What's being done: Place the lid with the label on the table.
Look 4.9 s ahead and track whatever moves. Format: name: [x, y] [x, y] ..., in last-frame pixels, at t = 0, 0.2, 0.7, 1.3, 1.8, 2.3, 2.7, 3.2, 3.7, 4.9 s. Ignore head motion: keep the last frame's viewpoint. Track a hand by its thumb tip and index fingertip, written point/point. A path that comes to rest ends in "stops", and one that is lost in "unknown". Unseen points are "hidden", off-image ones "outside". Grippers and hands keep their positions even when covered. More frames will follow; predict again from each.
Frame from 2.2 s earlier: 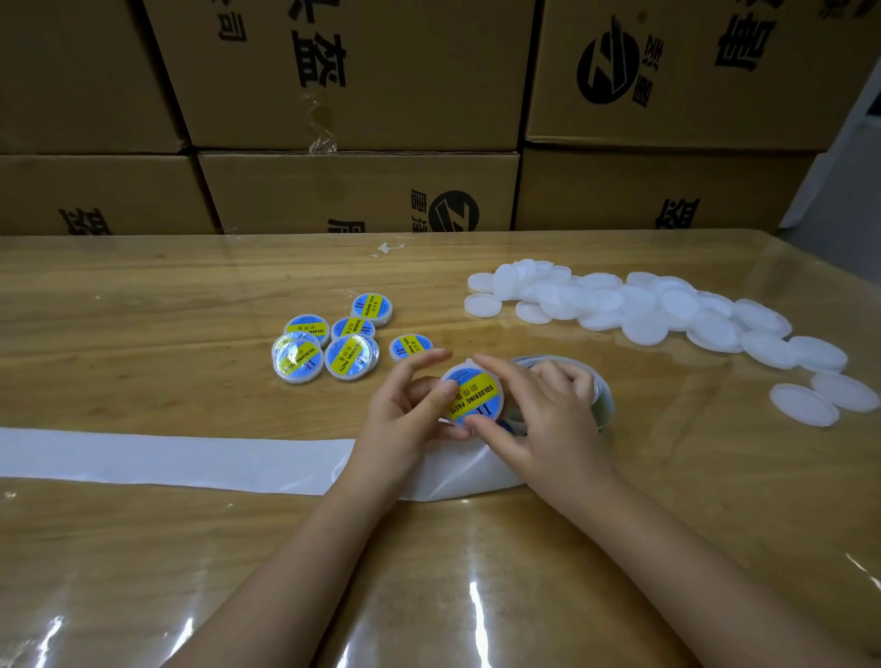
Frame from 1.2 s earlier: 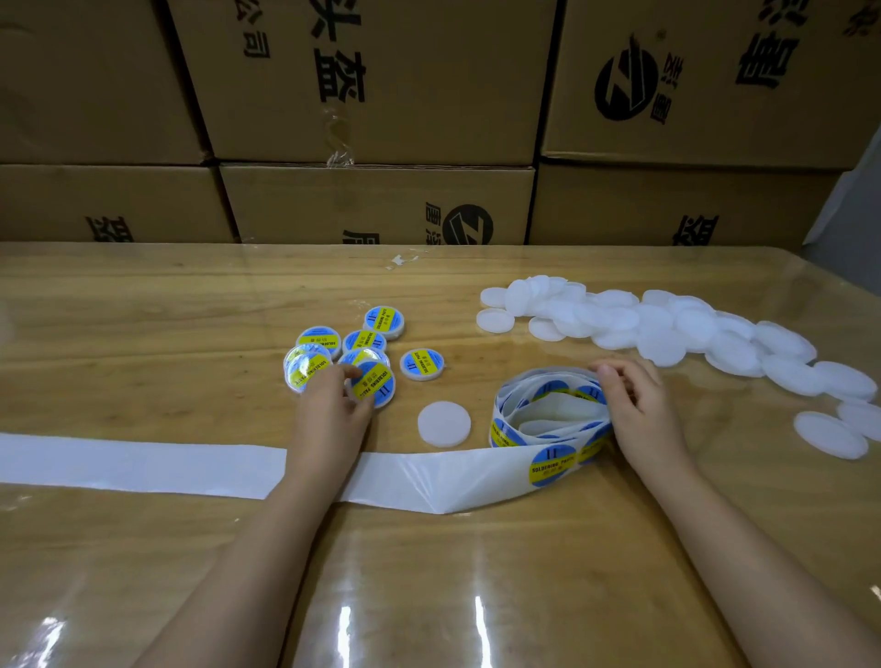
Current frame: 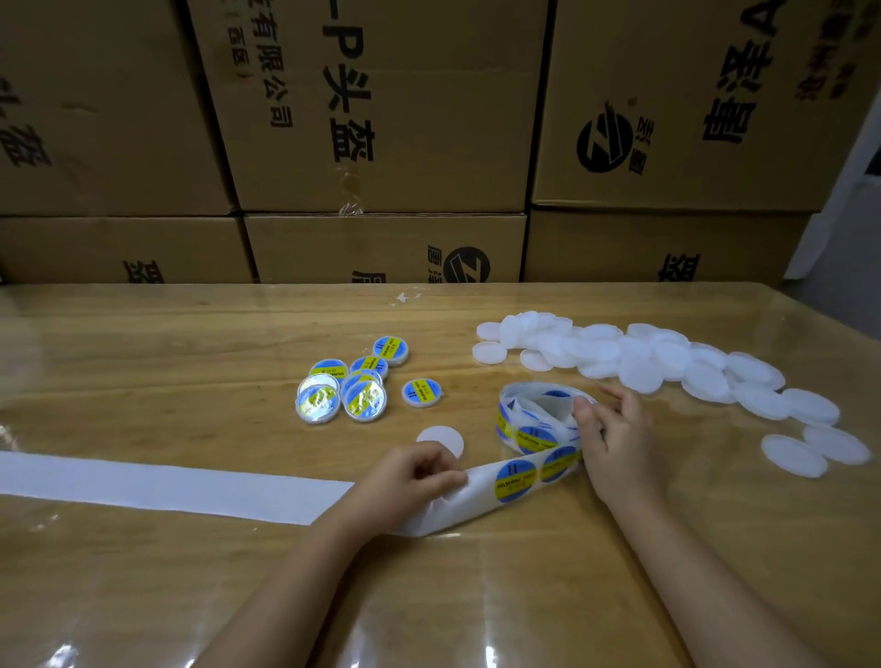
white round lid: [439, 443] [439, 443] [439, 443] [439, 443] [446, 431] [456, 401] [457, 414] [464, 419] [466, 427] [449, 405]
roll of blue-yellow labels with white backing strip: [545, 420] [580, 409] [597, 426] [592, 422] [588, 419] stops
left hand: [464, 478]/[457, 486] [436, 479]/[428, 483] [469, 429]/[455, 454] [443, 435]/[420, 426] [453, 437]/[445, 412] [447, 413]/[457, 415] [451, 421]/[447, 437] [458, 431]/[453, 446] [456, 440]/[452, 450] [442, 417]/[446, 422]
right hand: [580, 396]/[571, 418] [595, 395]/[596, 424] [507, 413]/[507, 418] [476, 461]/[467, 440] [472, 464]/[452, 447] [470, 452]/[464, 445] [465, 465]/[447, 443] [468, 465]/[444, 444] [466, 468]/[438, 448] [489, 444]/[486, 441]

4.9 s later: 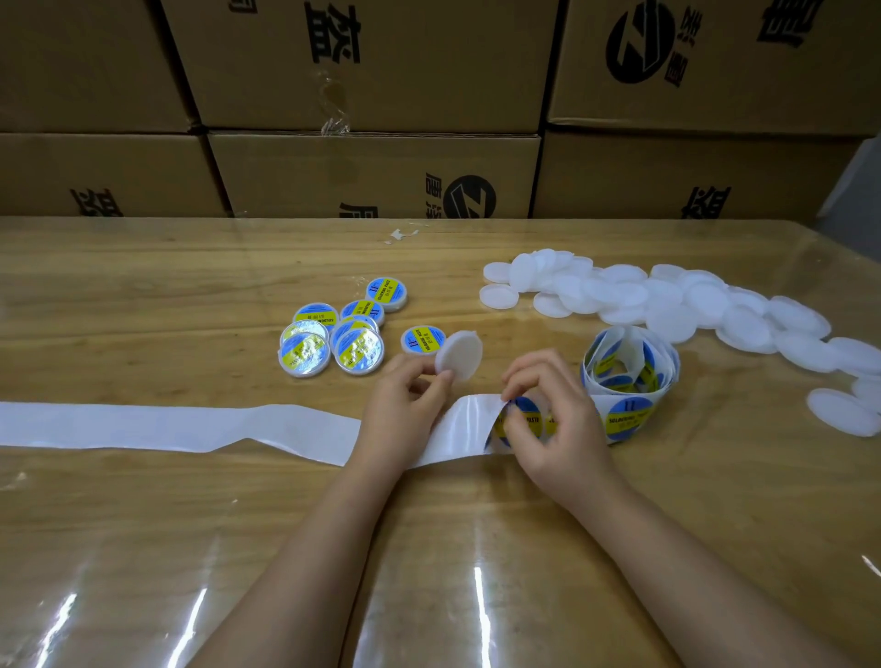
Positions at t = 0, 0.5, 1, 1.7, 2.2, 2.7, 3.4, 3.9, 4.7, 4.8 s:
white round lid: [460, 357] [493, 362] [496, 364] [494, 371] [481, 356] [494, 373] [473, 368] [466, 373] [461, 371] [459, 366]
left hand: [450, 370]/[455, 376] [480, 381]/[493, 377] [484, 382]/[496, 379] [488, 386]/[494, 391] [448, 362]/[477, 378] [462, 367]/[477, 390] [441, 344]/[475, 360] [438, 346]/[480, 353] [434, 345]/[469, 349] [430, 342]/[465, 347]
right hand: [509, 403]/[506, 399] [533, 361]/[538, 357] [519, 368]/[524, 366] [512, 371]/[536, 360] [540, 364]/[514, 339] [492, 396]/[467, 364] [487, 398]/[458, 372] [524, 371]/[498, 343] [517, 373]/[490, 348] [509, 380]/[483, 356]

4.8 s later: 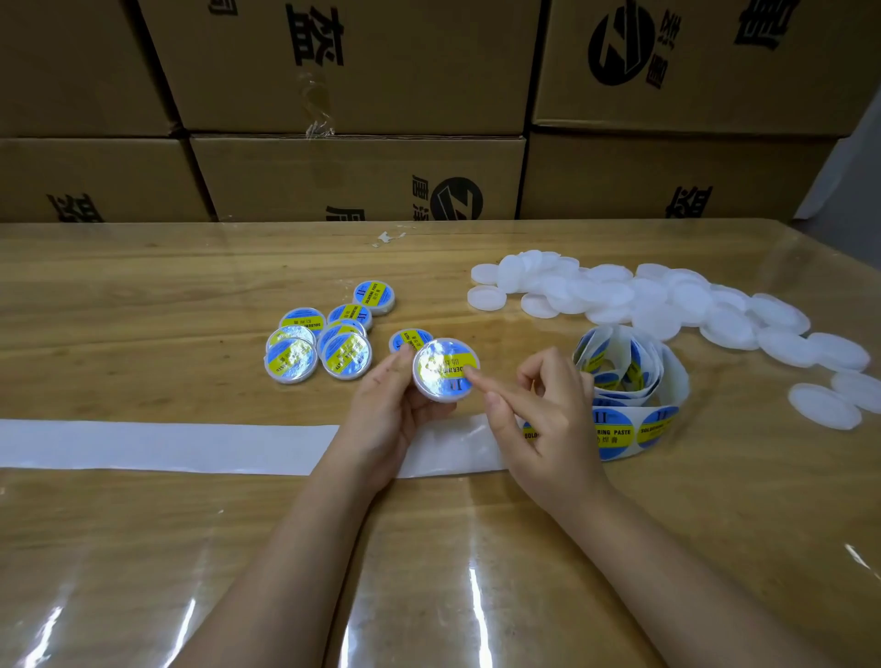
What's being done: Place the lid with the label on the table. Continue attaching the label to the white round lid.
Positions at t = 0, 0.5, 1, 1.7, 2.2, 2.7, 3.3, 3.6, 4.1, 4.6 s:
white round lid: [446, 369] [475, 391] [455, 372] [479, 398] [474, 389] [468, 397] [478, 408] [361, 352] [352, 352] [363, 352]
left hand: [417, 345]/[452, 350] [450, 364]/[480, 381] [423, 347]/[461, 359] [454, 361]/[479, 383] [466, 383]/[471, 373] [465, 375]/[475, 378] [461, 382]/[475, 387] [359, 367]/[351, 343] [384, 383]/[373, 353] [490, 410]/[500, 397]
right hand: [496, 383]/[470, 359] [492, 384]/[469, 351] [470, 404]/[441, 379] [487, 383]/[483, 347] [464, 405]/[476, 349] [479, 392]/[476, 366] [501, 380]/[483, 366] [504, 385]/[481, 378] [506, 388]/[481, 384] [516, 388]/[503, 378]

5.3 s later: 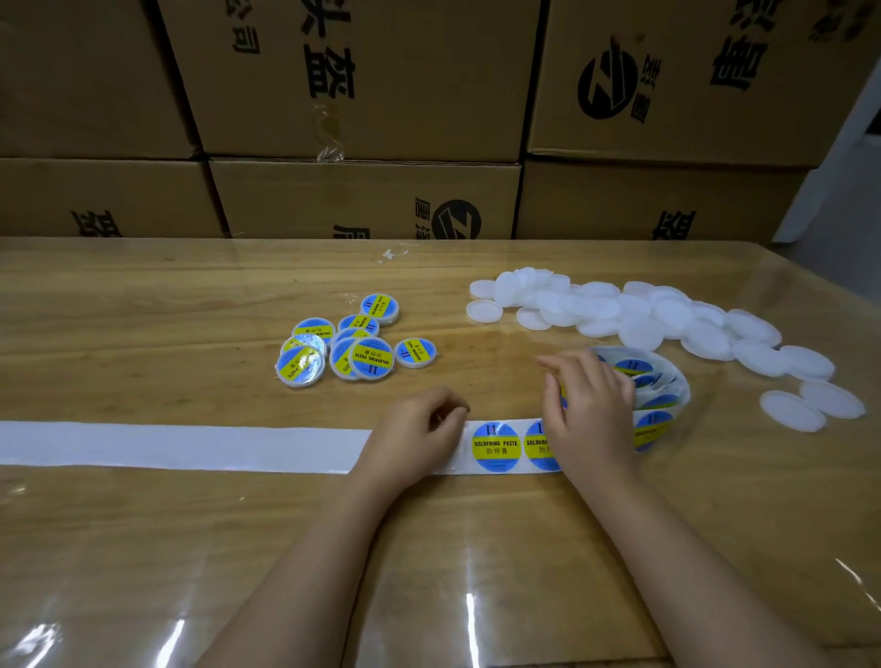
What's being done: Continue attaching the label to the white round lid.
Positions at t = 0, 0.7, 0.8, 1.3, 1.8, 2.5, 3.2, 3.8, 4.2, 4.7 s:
white round lid: [485, 311] [485, 311] [479, 309] [464, 344] [455, 364] [452, 352] [460, 378] [466, 394] [470, 398] [462, 384]
roll of blue-yellow labels with white backing strip: [628, 391] [608, 386] stops
left hand: [458, 408]/[467, 414] [460, 404]/[468, 411] [460, 405]/[468, 411] [440, 372]/[436, 356] [437, 359]/[451, 370] [436, 360]/[444, 351] [453, 377]/[450, 390] [462, 390]/[449, 404] [470, 395]/[454, 408] [443, 390]/[450, 384]
right hand: [552, 378]/[539, 361] [484, 334]/[476, 301] [482, 333]/[480, 310] [471, 338]/[477, 356] [499, 393]/[495, 389] [499, 416]/[484, 383] [486, 434]/[471, 398] [499, 421]/[474, 407] [483, 433]/[456, 417] [484, 414]/[477, 413]

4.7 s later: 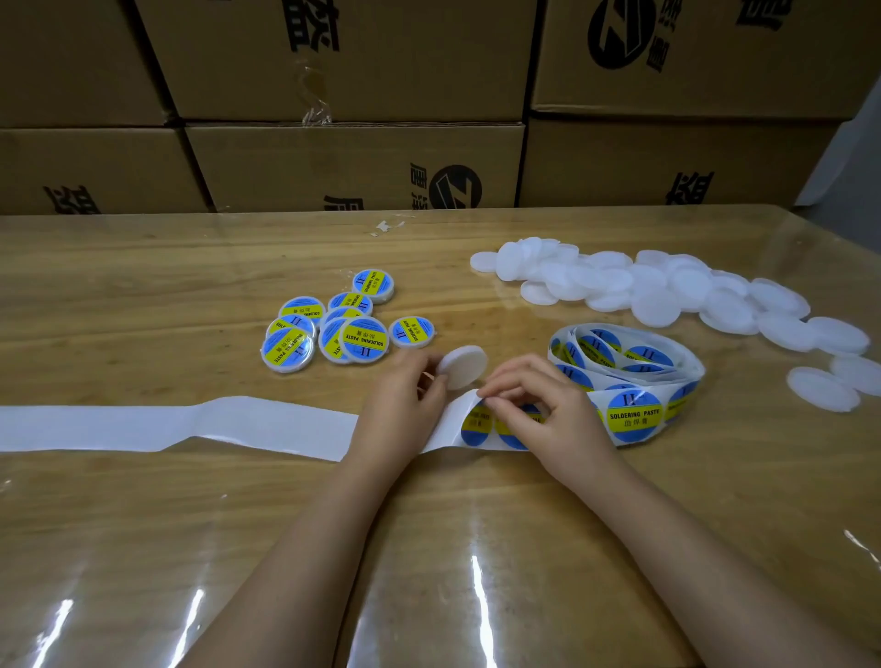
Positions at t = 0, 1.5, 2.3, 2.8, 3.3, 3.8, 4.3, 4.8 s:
white round lid: [461, 368] [487, 355] [490, 357] [504, 361] [469, 341] [472, 345] [487, 368] [488, 373]
left hand: [441, 374]/[448, 366] [471, 372]/[482, 355] [479, 373]/[489, 357] [487, 383]/[496, 374] [453, 346]/[467, 354] [442, 347]/[456, 361] [454, 352]/[477, 375] [456, 350]/[478, 374]
right hand: [486, 400]/[478, 400] [520, 356]/[519, 344] [517, 359]/[515, 352] [517, 362]/[521, 362] [521, 353]/[520, 336] [521, 360]/[493, 345] [495, 377]/[471, 345] [490, 380]/[469, 348]

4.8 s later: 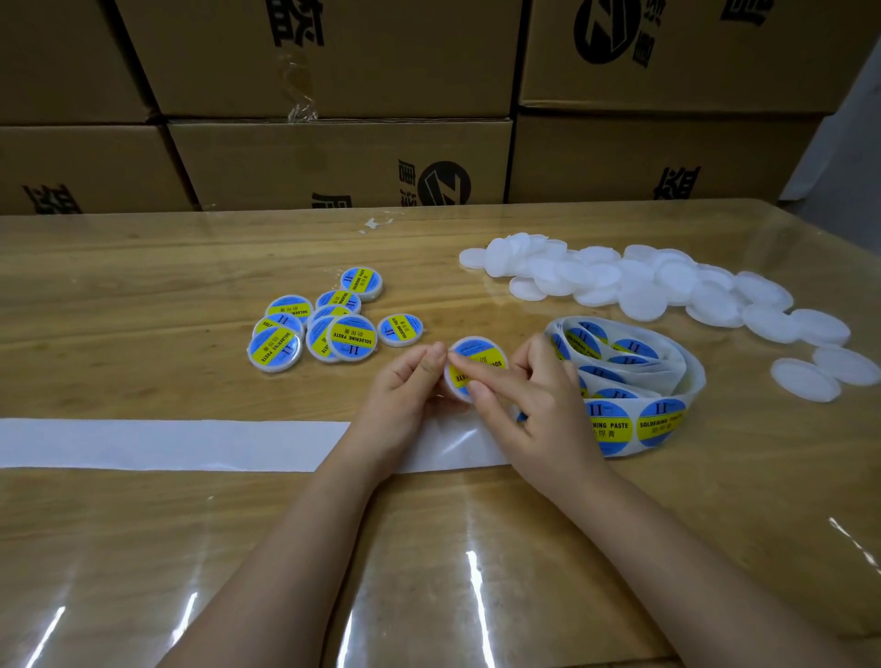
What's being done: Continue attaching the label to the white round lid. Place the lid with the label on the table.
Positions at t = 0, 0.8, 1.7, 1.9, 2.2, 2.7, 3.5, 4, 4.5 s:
white round lid: [475, 369] [470, 381] [465, 368] [469, 374] [473, 366] [476, 375] [365, 346] stops
white round lid: [805, 380] [805, 380] [805, 380] [805, 380] [805, 380] [805, 380] [805, 380] [805, 380] [748, 374]
left hand: [443, 347]/[465, 370] [442, 350]/[475, 367] [433, 340]/[459, 369] [442, 345]/[470, 362] [441, 345]/[468, 363] [471, 371]/[482, 365] [354, 360]/[332, 321] [480, 400]/[494, 398] [471, 395]/[483, 405]
right hand: [477, 376]/[455, 345] [501, 362]/[479, 334] [467, 388]/[442, 365] [483, 370]/[461, 342] [480, 367]/[499, 316] [464, 386]/[478, 334] [506, 373]/[483, 359] [662, 310]/[640, 289] [737, 370]/[737, 363]

